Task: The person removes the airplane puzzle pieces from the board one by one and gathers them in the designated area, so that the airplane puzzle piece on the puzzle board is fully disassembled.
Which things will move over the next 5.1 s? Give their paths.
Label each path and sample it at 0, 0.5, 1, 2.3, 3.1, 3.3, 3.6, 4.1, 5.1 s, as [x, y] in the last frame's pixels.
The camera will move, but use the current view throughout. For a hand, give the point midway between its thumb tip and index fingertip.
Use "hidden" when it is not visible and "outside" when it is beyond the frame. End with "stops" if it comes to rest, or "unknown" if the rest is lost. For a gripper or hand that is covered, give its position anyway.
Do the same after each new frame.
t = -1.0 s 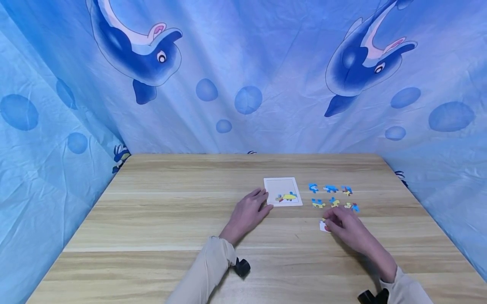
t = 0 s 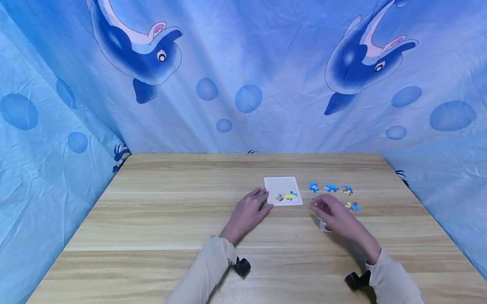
white, yellow and red puzzle piece: [282, 198] [282, 198] [282, 198] [282, 197] [282, 196] [282, 196] [281, 196] [281, 197] [293, 198]
right hand: [309, 209] [290, 202] [281, 199] [277, 199] [277, 198] [278, 198] [279, 197] [280, 196] [293, 196]

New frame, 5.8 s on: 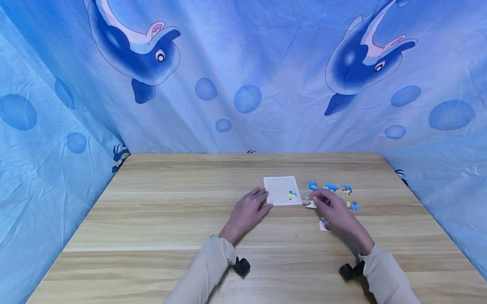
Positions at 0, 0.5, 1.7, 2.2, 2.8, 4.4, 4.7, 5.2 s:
white, yellow and red puzzle piece: [310, 203] [321, 207] [339, 217] [343, 224] [343, 225] hidden hidden hidden
right hand: [309, 201] [320, 203] [340, 213] [343, 219] [340, 223] [320, 204] [309, 201] [295, 198]

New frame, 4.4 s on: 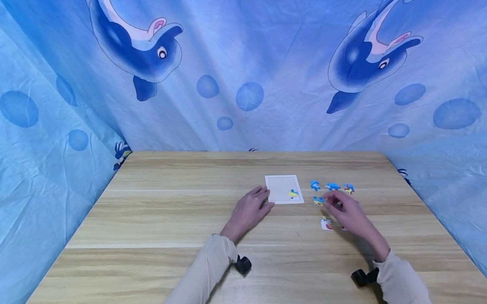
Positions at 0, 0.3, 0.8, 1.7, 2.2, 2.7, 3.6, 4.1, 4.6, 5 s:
yellow, blue and white corner puzzle piece: [294, 194] [294, 194] [294, 194] [294, 194] [294, 193] [294, 192] [296, 193] [305, 195] [316, 198] [323, 201]
right hand: [321, 203] [311, 200] [297, 197] [289, 196] [290, 196] [289, 193] [294, 190] [304, 192] [315, 195] [322, 198]

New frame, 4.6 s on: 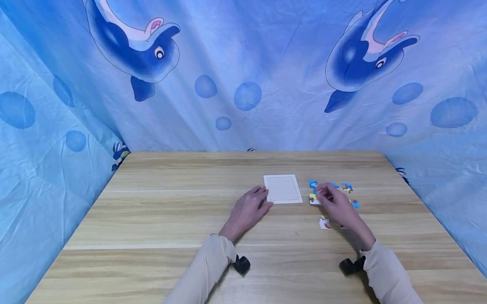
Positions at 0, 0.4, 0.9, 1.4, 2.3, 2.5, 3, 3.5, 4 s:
yellow, blue and white corner puzzle piece: [314, 198] [321, 200] [330, 204] [342, 208] [356, 216] [359, 217] [362, 222] [362, 222] hidden
right hand: [313, 194] [320, 197] [330, 200] [343, 205] [358, 211] [361, 212] [364, 217] [362, 219] unknown

